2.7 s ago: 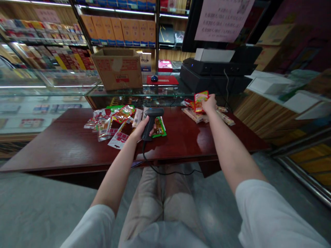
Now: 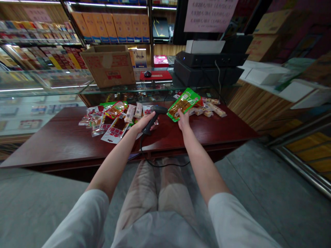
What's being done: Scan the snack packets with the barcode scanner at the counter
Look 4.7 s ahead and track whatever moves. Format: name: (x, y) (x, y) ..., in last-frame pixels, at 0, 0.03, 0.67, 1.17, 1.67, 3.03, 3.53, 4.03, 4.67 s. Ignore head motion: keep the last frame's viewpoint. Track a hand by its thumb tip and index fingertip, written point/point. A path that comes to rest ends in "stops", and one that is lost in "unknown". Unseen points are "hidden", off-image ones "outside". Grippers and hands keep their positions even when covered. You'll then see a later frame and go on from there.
black barcode scanner: (154, 117) (154, 117) (149, 114) (123, 108) (111, 105) (119, 109) (111, 109) (103, 110) (101, 106)
large green snack packet: hidden hidden (184, 103) (195, 98) (191, 99) stops
white and red snack packet: (148, 112) (148, 112) (148, 112) (148, 112) (148, 112) (144, 112) (141, 108) (140, 109) (150, 105)
left hand: (156, 110)/(158, 118) (156, 111)/(158, 119) (150, 109)/(152, 116) (128, 107)/(127, 110) (114, 103)/(115, 108) (120, 107)/(122, 110) unknown

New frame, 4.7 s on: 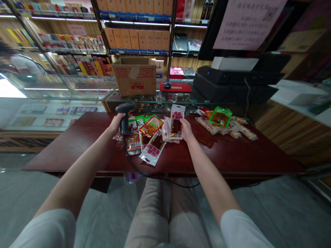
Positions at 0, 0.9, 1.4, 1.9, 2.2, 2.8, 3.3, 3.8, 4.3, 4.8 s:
black barcode scanner: (124, 116) (178, 128) (171, 130) (160, 125) (158, 124) (158, 124) (165, 130) (161, 127) (156, 125) (154, 125)
white and red snack packet: (177, 122) (200, 114) (205, 111) (223, 113) (240, 128) stops
pale wrapped snack bar: (168, 127) (168, 127) (168, 127) (168, 127) (168, 127) (182, 120) (183, 115) (201, 111) (235, 127) (235, 127)
pale wrapped snack bar: (164, 132) (164, 132) (164, 132) (164, 132) (164, 132) (164, 132) (164, 132) (164, 132) (164, 132) (173, 133)
left hand: (124, 113)/(127, 115) (185, 125)/(182, 132) (180, 129)/(175, 133) (164, 121)/(163, 128) (161, 119)/(162, 128) (159, 120)/(163, 128) (168, 126)/(167, 134) (163, 123)/(164, 131) (159, 120)/(160, 127) (158, 120)/(160, 126)
right hand: (179, 118)/(178, 119) (201, 114)/(200, 111) (205, 112)/(206, 108) (223, 114)/(228, 109) (188, 120)/(189, 117) (181, 125)/(184, 122) (186, 120)/(186, 117) (204, 117)/(205, 113) (241, 129)/(244, 128) (171, 136)/(176, 131)

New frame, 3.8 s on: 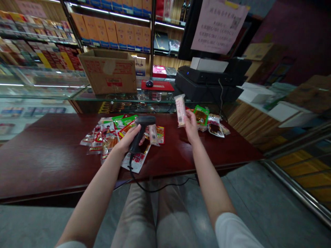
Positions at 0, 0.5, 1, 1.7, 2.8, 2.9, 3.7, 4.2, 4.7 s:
black barcode scanner: (141, 128) (135, 127) (134, 126) (145, 129) (133, 123) (135, 123) (133, 122) (139, 123) (150, 129)
pale wrapped snack bar: (180, 110) (212, 124) stops
pale wrapped snack bar: (153, 134) (153, 134) (152, 135) (175, 118) (219, 122) (219, 123) stops
red-edged orange snack packet: (127, 130) (127, 130) (127, 130) (127, 130) (127, 130) (127, 130) (150, 143) (167, 126) (173, 122)
left hand: (143, 124)/(145, 132) (139, 121)/(140, 128) (137, 121)/(140, 127) (148, 124)/(150, 131) (137, 117)/(138, 123) (139, 116)/(140, 123) (136, 113)/(139, 119) (142, 118)/(144, 124) (156, 124)/(154, 133)
right hand: (184, 116)/(185, 112) (217, 126)/(219, 124) (153, 137)/(159, 131) (178, 125)/(181, 116) (218, 123)/(222, 122) (216, 124)/(220, 124) (156, 142)/(161, 135) (172, 124)/(174, 120) (178, 117)/(179, 116)

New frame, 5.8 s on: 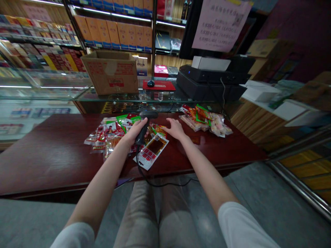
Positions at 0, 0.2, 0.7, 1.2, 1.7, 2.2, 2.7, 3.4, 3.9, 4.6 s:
black barcode scanner: (144, 123) (145, 122) (150, 126) (157, 128) (153, 134) (158, 129) (141, 122) (143, 127) (146, 128) (146, 124)
orange and yellow snack packet: (159, 130) (159, 129) (178, 124) (183, 120) (188, 113) (198, 113) stops
white and red snack packet: (152, 151) (152, 151) (152, 151) (152, 151) (152, 151) (152, 151) (157, 137) (164, 138) (172, 126) (172, 124)
left hand: (150, 116)/(150, 124) (150, 115)/(151, 122) (154, 121)/(156, 128) (159, 125)/(162, 131) (160, 131)/(158, 137) (164, 121)/(162, 129) (142, 115)/(149, 123) (145, 120)/(150, 126) (147, 122)/(154, 129) (149, 121)/(154, 127)
right hand: (163, 127)/(166, 119) (159, 134)/(163, 126) (176, 123)/(182, 116) (180, 121)/(182, 118) (188, 114)/(195, 104) (204, 110)/(208, 107) (158, 137)/(166, 129) (167, 139)/(172, 128) (173, 125)/(180, 117) (173, 123)/(177, 114)

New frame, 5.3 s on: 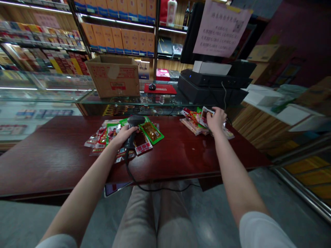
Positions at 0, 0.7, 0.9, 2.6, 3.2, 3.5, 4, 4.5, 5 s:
black barcode scanner: (133, 129) (143, 124) (148, 128) (132, 128) (129, 127) (135, 127) (154, 129) (144, 126) (137, 124)
green snack packet: (151, 131) (164, 125) (176, 122) (203, 115) stops
small white-edged snack packet: (141, 142) (141, 142) (141, 142) (141, 142) (155, 138) (174, 122) (173, 126) (175, 123) (208, 114)
left hand: (139, 128)/(137, 131) (150, 125)/(146, 127) (155, 128)/(152, 130) (137, 124)/(136, 128) (135, 123)/(136, 127) (142, 125)/(141, 128) (163, 125)/(159, 131) (152, 122)/(150, 127) (144, 121)/(142, 125)
right hand: (208, 113)/(211, 109) (165, 136)/(170, 127) (174, 127)/(179, 119) (215, 116)/(218, 113) (156, 143)/(163, 140) (173, 128)/(177, 126) (173, 130)/(177, 128) (177, 125)/(181, 119) (210, 114)/(213, 110)

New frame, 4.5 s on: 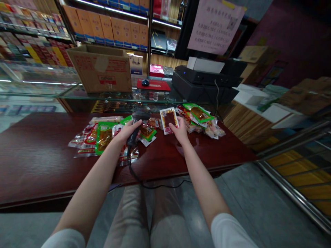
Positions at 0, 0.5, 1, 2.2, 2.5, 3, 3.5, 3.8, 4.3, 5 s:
black barcode scanner: (136, 124) (128, 123) (124, 121) (138, 124) (142, 127) (132, 121) (135, 127) (126, 122) (137, 125) (146, 129)
small white-edged snack packet: (169, 121) (202, 112) (202, 113) (202, 113) (202, 113) hidden hidden hidden hidden hidden
red and clear snack packet: (152, 123) (152, 123) (154, 123) (167, 109) (162, 109) (203, 101) (198, 109) stops
green snack packet: (147, 132) (147, 132) (147, 132) (147, 132) (147, 132) (147, 132) (147, 132) (144, 130) (168, 120) (164, 122)
left hand: (145, 120)/(142, 126) (136, 118)/(134, 123) (131, 116)/(128, 120) (145, 121)/(145, 128) (149, 123)/(148, 131) (138, 117)/(136, 124) (141, 122)/(142, 126) (131, 115)/(135, 121) (144, 121)/(141, 126) (153, 125)/(150, 132)
right hand: (170, 123)/(175, 117) (203, 112)/(206, 108) (155, 130)/(159, 118) (167, 121)/(170, 117) (164, 122)/(167, 119) (203, 107)/(210, 101) (175, 121)/(175, 118) (151, 140)/(156, 133) (172, 125)/(176, 120) (167, 128)/(169, 124)

